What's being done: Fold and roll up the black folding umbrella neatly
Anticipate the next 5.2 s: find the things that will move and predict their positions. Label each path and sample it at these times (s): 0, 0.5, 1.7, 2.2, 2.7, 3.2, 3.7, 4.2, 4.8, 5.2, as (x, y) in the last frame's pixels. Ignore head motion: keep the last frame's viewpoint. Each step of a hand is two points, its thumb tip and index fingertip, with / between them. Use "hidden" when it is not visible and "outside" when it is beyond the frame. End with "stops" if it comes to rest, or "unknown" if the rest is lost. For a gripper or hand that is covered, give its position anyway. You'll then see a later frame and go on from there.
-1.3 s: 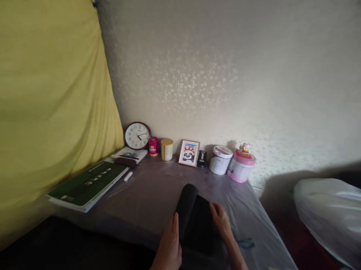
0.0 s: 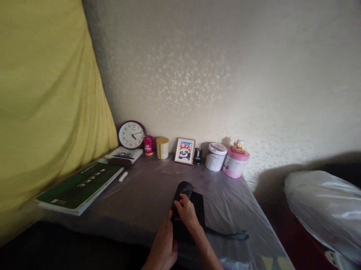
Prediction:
right hand: (177, 201)/(178, 195) (176, 201)/(177, 195) (174, 206)/(170, 207) (179, 189)/(174, 190) (206, 198)/(205, 196) (200, 207)/(201, 204) (198, 209)/(199, 206) (198, 204)/(197, 205) (184, 196)/(185, 192) (180, 200)/(180, 194)

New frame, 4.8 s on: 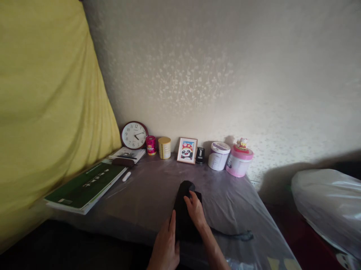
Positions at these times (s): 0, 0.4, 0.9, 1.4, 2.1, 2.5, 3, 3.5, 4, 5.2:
right hand: (187, 196)/(188, 192) (183, 200)/(183, 194) (176, 206)/(173, 206) (178, 207)/(173, 205) (185, 185)/(182, 183) (182, 196)/(178, 193) (208, 202)/(204, 200) (197, 203)/(198, 199) (188, 200)/(189, 194) (177, 216)/(175, 212)

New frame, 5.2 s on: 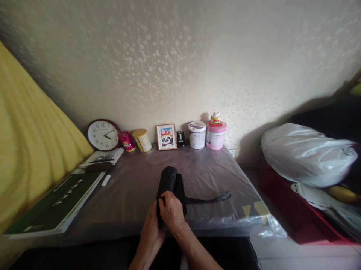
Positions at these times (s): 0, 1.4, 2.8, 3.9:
left hand: (162, 219)/(156, 202) (162, 221)/(160, 200) (162, 219)/(158, 197) (164, 224)/(168, 198)
right hand: (163, 200)/(161, 197) (162, 193)/(159, 186) (181, 183)/(180, 182) (166, 177)/(175, 169)

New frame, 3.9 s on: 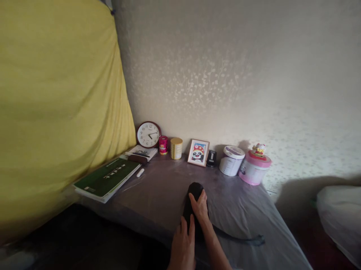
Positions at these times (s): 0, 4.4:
left hand: (182, 245)/(191, 217) (193, 246)/(192, 233)
right hand: (191, 194)/(200, 189) (202, 202)/(212, 196)

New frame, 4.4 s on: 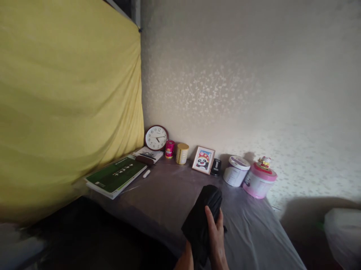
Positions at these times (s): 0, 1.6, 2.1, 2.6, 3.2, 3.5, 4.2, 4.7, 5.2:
black folding umbrella: (202, 223) (208, 231) (207, 229) (207, 229) (205, 231) (205, 229) (203, 227) (202, 227) (201, 222)
left hand: (197, 251)/(196, 239) outside/(202, 227) outside/(198, 228) (209, 261)/(200, 231) (210, 258)/(207, 237) (200, 244)/(201, 231) outside/(191, 227) outside/(189, 221) (190, 252)/(193, 219)
right hand: (208, 208)/(217, 204) (213, 210)/(214, 205) (210, 212)/(213, 207) (208, 212)/(212, 206) (208, 211)/(208, 208) (207, 211)/(209, 209) (205, 212)/(205, 209) (204, 213)/(203, 211) (205, 217)/(209, 212)

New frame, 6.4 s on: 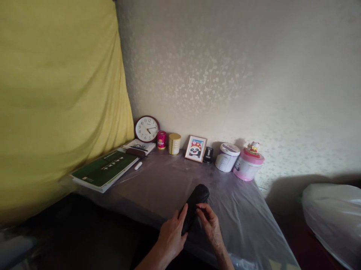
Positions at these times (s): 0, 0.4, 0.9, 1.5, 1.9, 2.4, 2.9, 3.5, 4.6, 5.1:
left hand: (183, 234)/(186, 204) (182, 233)/(185, 205) (181, 232)/(187, 205) (182, 235)/(189, 205) (182, 234)/(190, 208) (181, 231)/(189, 208) (181, 233)/(189, 210) (181, 237)/(187, 209) (172, 245)/(183, 214) (169, 240)/(181, 212)
right hand: (198, 210)/(198, 206) (197, 209)/(196, 205) (196, 209)/(195, 205) (197, 209)/(196, 205) (198, 209)/(195, 207) (200, 214)/(199, 213) (191, 202)/(188, 203) (191, 201)/(188, 203) (190, 204)/(184, 199) (215, 208)/(213, 204)

